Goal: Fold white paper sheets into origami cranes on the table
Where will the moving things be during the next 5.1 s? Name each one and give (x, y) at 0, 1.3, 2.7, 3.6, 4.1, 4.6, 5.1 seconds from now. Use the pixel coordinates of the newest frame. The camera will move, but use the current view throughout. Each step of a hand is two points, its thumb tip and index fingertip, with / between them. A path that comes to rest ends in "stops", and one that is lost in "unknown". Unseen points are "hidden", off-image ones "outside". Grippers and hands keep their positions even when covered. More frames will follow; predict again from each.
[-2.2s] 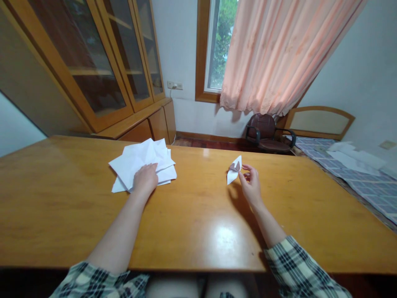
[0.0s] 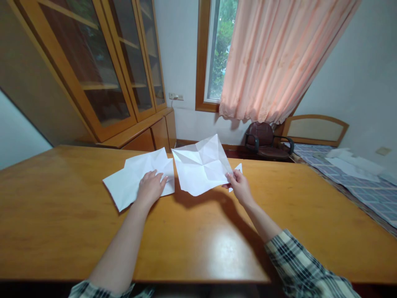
white paper sheet for origami: (202, 166) (183, 164) (203, 162) (209, 178) (215, 192) (217, 177) (215, 177)
creased white paper sheet: (146, 165) (161, 174) stops
left hand: (167, 180)/(162, 176) (178, 185)/(192, 172) (189, 179)/(191, 176) (193, 180)/(195, 183) (199, 188)/(198, 190) (189, 187)/(199, 189) (197, 183)/(193, 190)
right hand: (226, 172)/(227, 176) (200, 167)/(197, 170) (217, 166)/(215, 166) (239, 187)/(230, 179) (235, 197)/(232, 191) (236, 190)/(234, 192) (233, 189)/(232, 190)

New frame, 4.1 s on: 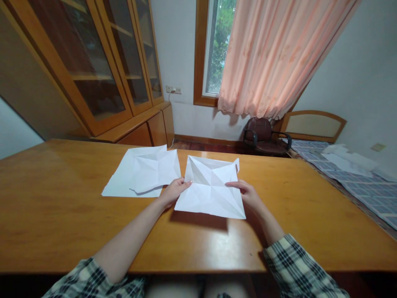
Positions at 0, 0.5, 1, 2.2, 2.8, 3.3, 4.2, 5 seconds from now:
white paper sheet for origami: (211, 186) (213, 172) (211, 172) (200, 180) (203, 176) (205, 189) (210, 179) (209, 185)
left hand: (194, 183)/(193, 185) (185, 181)/(194, 183) (193, 178)/(189, 185) (200, 182)/(197, 175) (199, 178)/(201, 176) (204, 185)/(203, 180) (206, 190)/(205, 189) (206, 186)/(208, 186)
right hand: (230, 192)/(228, 186) (232, 185)/(230, 186) (229, 183)/(228, 185) (216, 188)/(214, 190) (221, 184)/(218, 188) (222, 188)/(218, 179) (219, 190)/(218, 197) (217, 190)/(220, 193)

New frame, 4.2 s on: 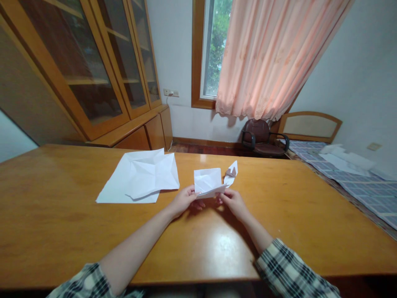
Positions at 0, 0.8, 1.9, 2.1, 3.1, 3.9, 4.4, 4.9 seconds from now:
white paper sheet for origami: (208, 183) (207, 189) (205, 187) (205, 186) (203, 200) (204, 206) stops
left hand: (204, 194)/(203, 193) (204, 190)/(206, 190) (195, 184)/(196, 181) (189, 180)/(189, 182) (199, 208)/(204, 196) (203, 220)/(207, 202) (200, 218)/(205, 200) (205, 218)/(208, 200)
right hand: (217, 194)/(217, 202) (215, 194)/(218, 197) (219, 197)/(223, 176) (223, 198)/(223, 179) (227, 208)/(216, 207) (213, 196)/(218, 201) (211, 199)/(214, 199) (210, 200)/(215, 192)

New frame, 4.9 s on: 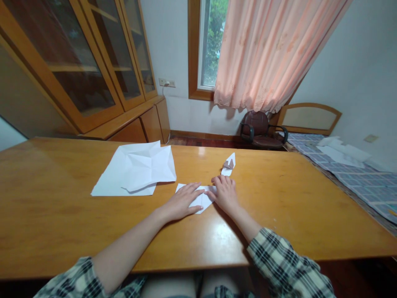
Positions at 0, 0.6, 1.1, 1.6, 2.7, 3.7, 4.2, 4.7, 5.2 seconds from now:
white paper sheet for origami: (201, 198) (202, 197) (203, 195) (201, 190) (208, 189) stops
left hand: (202, 209)/(206, 192) (202, 212)/(205, 191) (201, 212)/(205, 195) (203, 214)/(205, 194) (196, 187)/(183, 163) (201, 201)/(205, 188) (200, 195)/(203, 192) (203, 200)/(206, 187) (202, 203)/(205, 187)
right hand: (207, 192)/(212, 184) (216, 192)/(223, 181) (220, 191)/(225, 191) (215, 201)/(222, 206) (218, 187)/(221, 188) (224, 197)/(221, 193) (214, 188)/(221, 192) (208, 192)/(217, 184) (227, 185)/(231, 184)

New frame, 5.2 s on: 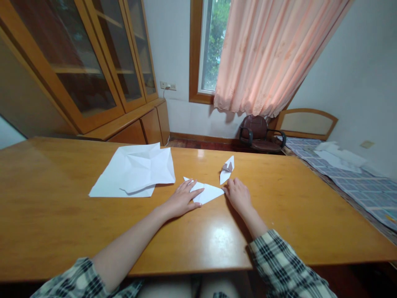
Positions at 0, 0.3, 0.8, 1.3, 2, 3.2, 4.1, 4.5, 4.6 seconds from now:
white paper sheet for origami: (205, 192) (205, 193) (204, 191) (202, 177) (205, 184) (204, 189) (202, 188) stops
left hand: (200, 205)/(203, 190) (200, 207)/(204, 193) (198, 202)/(196, 176) (196, 182)/(197, 182) (197, 183)/(201, 184) (202, 190)/(200, 174) (195, 186)/(199, 181) (195, 181)/(199, 181) (199, 185)/(200, 181)
right hand: (225, 188)/(229, 187) (216, 188)/(216, 190) (212, 193)/(216, 193) (213, 183)/(215, 188) (212, 185)/(208, 183) (208, 188)/(203, 181) (217, 188)/(208, 183) stops

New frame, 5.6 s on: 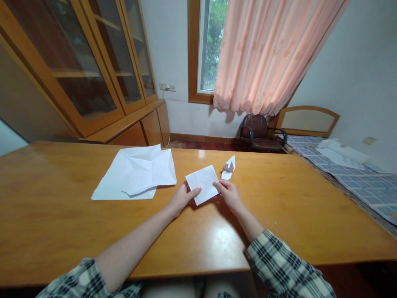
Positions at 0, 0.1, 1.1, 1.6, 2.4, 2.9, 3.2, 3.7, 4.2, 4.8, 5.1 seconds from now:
white paper sheet for origami: (203, 184) (202, 185) (202, 190) (203, 192) (206, 198) (206, 198) (206, 198) (207, 198) (204, 199) (204, 202) (204, 203)
left hand: (202, 188)/(201, 181) (203, 189)/(202, 185) (194, 183)/(194, 184) (195, 183)/(196, 183) (197, 184)/(201, 192) (198, 192)/(200, 191) (196, 193)/(198, 185) (196, 187)/(199, 191) (197, 194)/(200, 188) (189, 195)/(200, 190) (190, 196)/(196, 199)
right hand: (215, 182)/(213, 188) (214, 183)/(213, 190) (217, 199)/(213, 182) (213, 204)/(209, 185) (217, 191)/(209, 187) (213, 186)/(209, 189) (216, 189)/(213, 178) (215, 189)/(214, 181) (213, 191)/(208, 180) (220, 196)/(209, 191) (220, 201)/(208, 200)

